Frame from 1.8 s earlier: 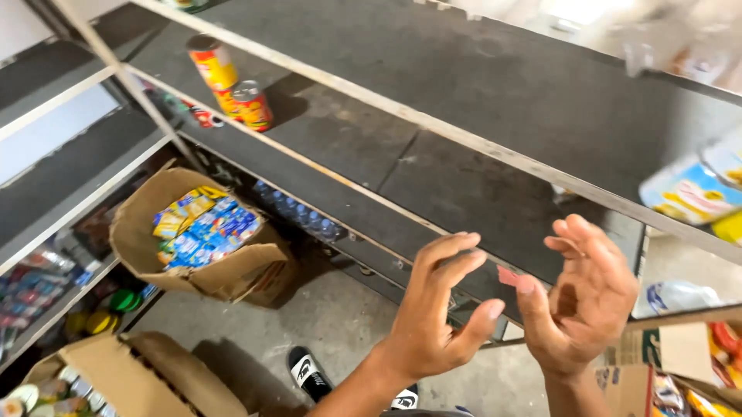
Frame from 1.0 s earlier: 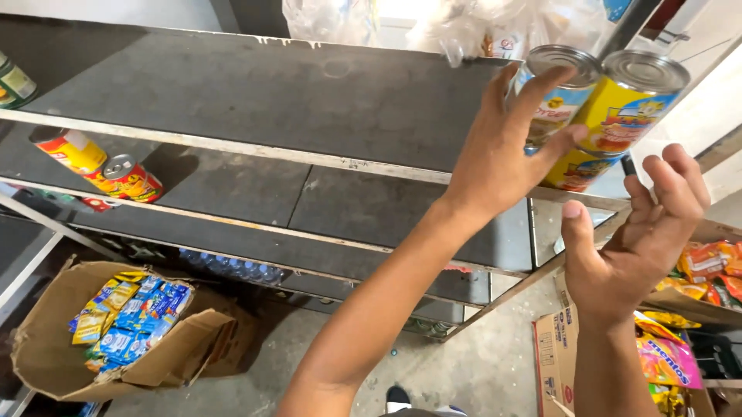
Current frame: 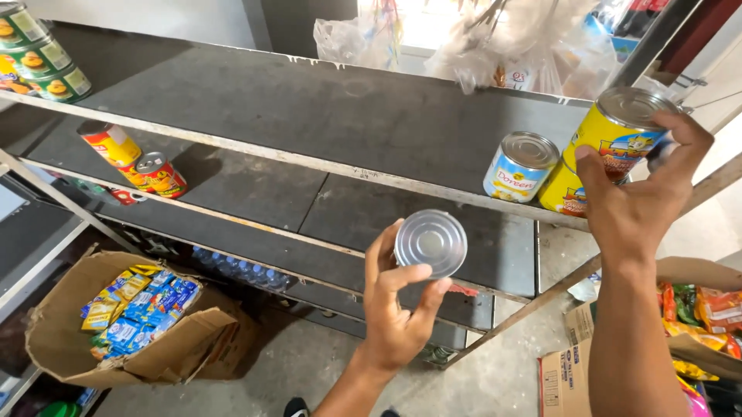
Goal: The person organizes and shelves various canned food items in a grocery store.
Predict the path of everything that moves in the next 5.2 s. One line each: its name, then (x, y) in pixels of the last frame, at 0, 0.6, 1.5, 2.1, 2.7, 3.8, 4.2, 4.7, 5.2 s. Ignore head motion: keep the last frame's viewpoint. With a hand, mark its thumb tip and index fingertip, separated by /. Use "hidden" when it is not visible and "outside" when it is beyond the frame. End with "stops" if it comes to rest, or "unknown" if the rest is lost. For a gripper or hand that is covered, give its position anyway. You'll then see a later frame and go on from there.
light blue Doreen milk can: (430, 246) (363, 301) outside outside outside outside outside outside outside
large yellow can: (618, 136) (460, 264) (190, 378) outside outside outside outside outside outside
left hand: (445, 281)/(423, 267) (360, 343)/(332, 319) outside outside outside outside outside outside outside
right hand: (587, 157)/(653, 129) (446, 309)/(485, 255) outside/(138, 384) outside outside outside outside outside outside

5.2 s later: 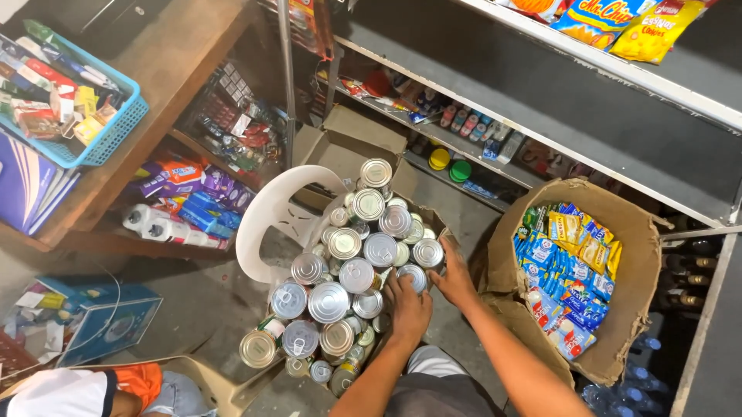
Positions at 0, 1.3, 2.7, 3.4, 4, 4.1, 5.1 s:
light blue Doreen milk can: (410, 279) (422, 263) stops
large yellow can: (428, 254) (438, 239) stops
left hand: (426, 294)/(409, 276) (489, 387)/(489, 359) outside unknown
right hand: (429, 272)/(442, 236) (517, 374)/(551, 351) outside unknown

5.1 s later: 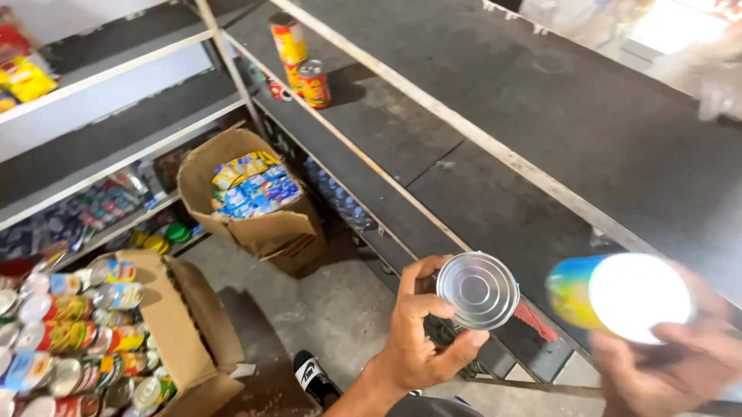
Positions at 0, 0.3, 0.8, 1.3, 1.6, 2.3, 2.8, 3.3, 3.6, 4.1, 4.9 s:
light blue Doreen milk can: (475, 293) (389, 309) (252, 322) (139, 307) (99, 310) (110, 321) (133, 324) (143, 326) (149, 330) (150, 330) (139, 325)
large yellow can: (620, 297) (454, 300) (310, 296) (195, 277) (155, 274) (130, 286) (140, 293) (144, 301) (147, 304) (148, 303) (134, 300)
left hand: (480, 334)/(444, 302) (391, 349)/(355, 326) (247, 353)/(206, 345) (120, 328)/(78, 327) (76, 323)/(36, 326) (96, 315)/(79, 331) (122, 310)/(112, 324) (126, 316)/(121, 326) (132, 318)/(122, 328) (130, 315)/(115, 330) (127, 313)/(122, 319)
right hand: (599, 326)/(665, 311) (446, 336)/(482, 305) (298, 329)/(306, 294) (174, 301)/(170, 270) (127, 295)/(123, 266) (108, 291)/(102, 272) (120, 292)/(114, 279) (119, 300)/(114, 288) (117, 303)/(111, 292) (113, 304)/(100, 287) (107, 285)/(97, 271)

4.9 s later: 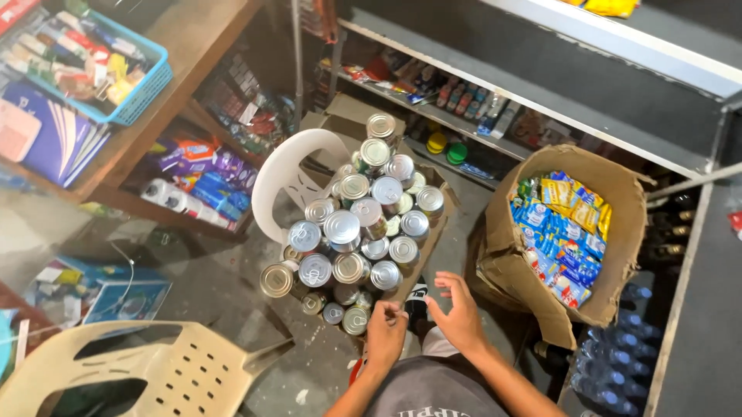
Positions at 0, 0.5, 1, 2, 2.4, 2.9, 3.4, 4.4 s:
left hand: (405, 313)/(396, 309) (439, 352)/(432, 343) outside outside outside outside outside outside
right hand: (428, 300)/(438, 281) (476, 354)/(495, 338) outside outside outside outside outside outside

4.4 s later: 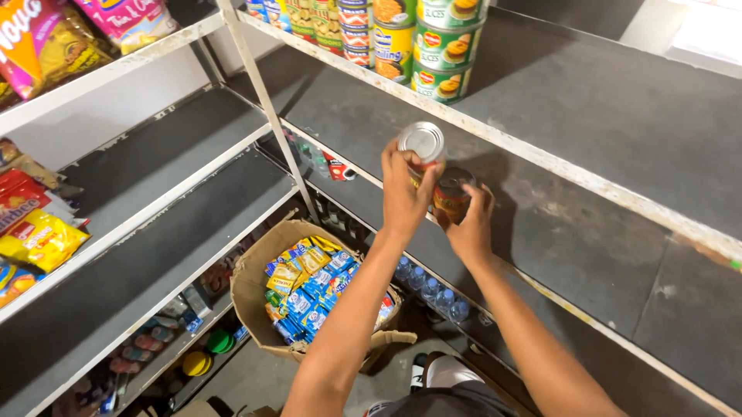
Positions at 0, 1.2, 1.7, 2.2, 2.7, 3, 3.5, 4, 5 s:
red and yellow can with plain lid: (421, 148) (293, 368) outside outside outside outside outside outside outside
red and yellow pull-tab can: (453, 195) (339, 332) outside outside outside outside outside outside outside
left hand: (434, 169)/(414, 158) outside outside outside outside outside outside outside outside
right hand: (438, 212)/(464, 183) (328, 391)/(323, 343) outside outside outside outside outside outside outside

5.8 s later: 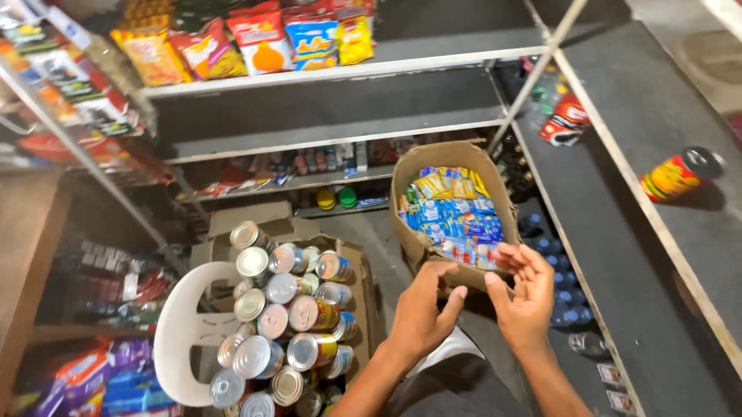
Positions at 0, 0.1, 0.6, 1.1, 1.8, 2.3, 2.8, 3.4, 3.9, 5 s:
red and yellow pull-tab can: (681, 174) (681, 174) (681, 174) (681, 174) (681, 174) (702, 188) (712, 172) (657, 165) (734, 116) (732, 113)
left hand: (462, 291)/(453, 266) (482, 294)/(473, 265) (583, 310)/(580, 269) (686, 288)/(688, 246) outside (721, 206)/(737, 176) outside (701, 184)/(701, 150) outside outside
right hand: (489, 276)/(522, 247) (508, 274)/(544, 247) (651, 274)/(724, 257) outside outside outside outside outside outside outside

